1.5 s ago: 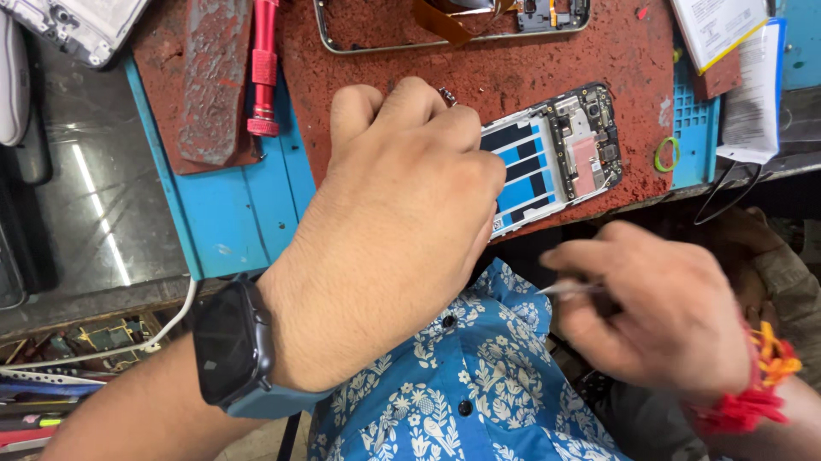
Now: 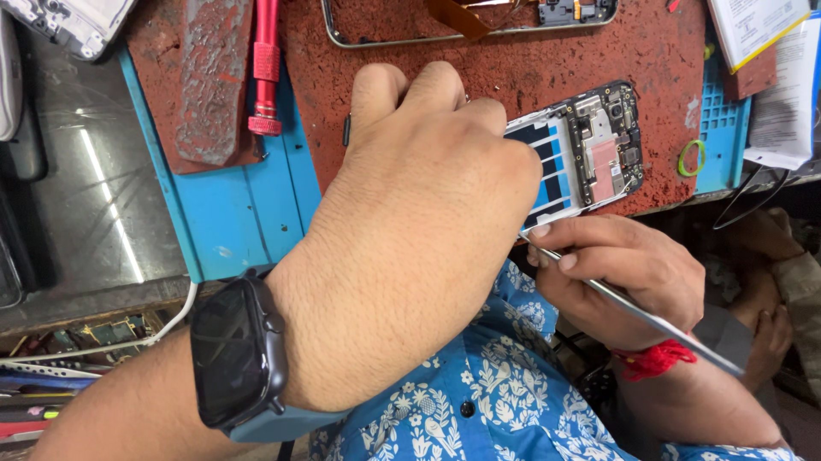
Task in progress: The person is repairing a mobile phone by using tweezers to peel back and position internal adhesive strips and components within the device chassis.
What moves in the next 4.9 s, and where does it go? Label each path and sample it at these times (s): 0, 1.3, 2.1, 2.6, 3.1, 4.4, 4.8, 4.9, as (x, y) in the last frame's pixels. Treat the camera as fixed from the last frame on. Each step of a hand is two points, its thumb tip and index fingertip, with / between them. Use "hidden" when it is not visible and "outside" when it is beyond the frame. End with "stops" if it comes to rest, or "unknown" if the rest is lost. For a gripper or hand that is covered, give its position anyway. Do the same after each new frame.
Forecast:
metal tweezers: (631, 305) (630, 313) (641, 305) (649, 302) (653, 300) (661, 286) stops
left hand: (477, 213)/(484, 203) (497, 208)/(493, 201) (498, 210)/(498, 182) (512, 208)/(501, 189) (506, 214)/(502, 196) (508, 211)/(498, 193) stops
right hand: (538, 254)/(576, 256) (529, 245)/(571, 256) (534, 246)/(571, 250) (531, 243)/(574, 247) (531, 244)/(574, 244) (543, 245)/(574, 242) stops

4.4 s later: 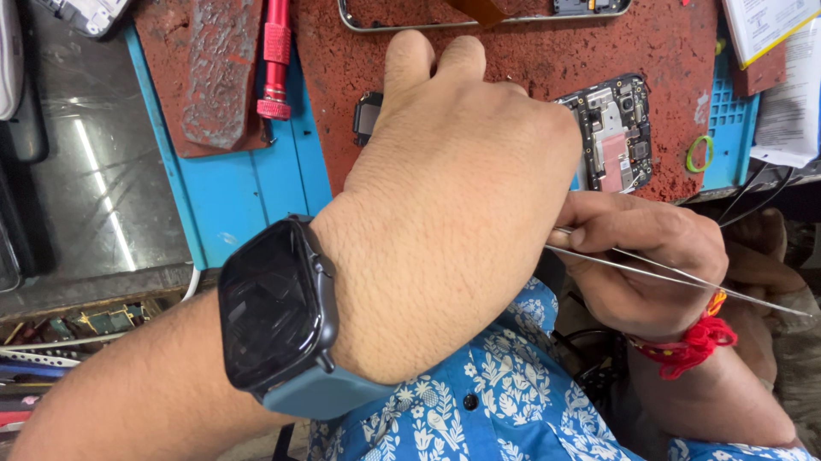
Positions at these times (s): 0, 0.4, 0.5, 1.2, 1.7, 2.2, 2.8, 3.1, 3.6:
metal tweezers: (677, 279) (679, 278) (678, 276) (679, 270) (679, 269) (672, 269) (665, 267) (666, 267) (693, 276)
left hand: (524, 200)/(514, 182) (520, 195)/(516, 179) (520, 196)/(514, 183) (520, 201)/(514, 178) (528, 191)/(515, 179) (503, 199)/(506, 183) (503, 200)/(507, 175) (505, 191)/(517, 161) (586, 160)/(595, 157)
right hand: (555, 237)/(589, 234) (554, 235)/(590, 229) (555, 235)/(591, 229) (554, 236)/(587, 231) (553, 233)/(586, 231) (561, 233)/(588, 234) (561, 228)/(589, 234) (558, 230)/(589, 234) (597, 243)/(635, 243)

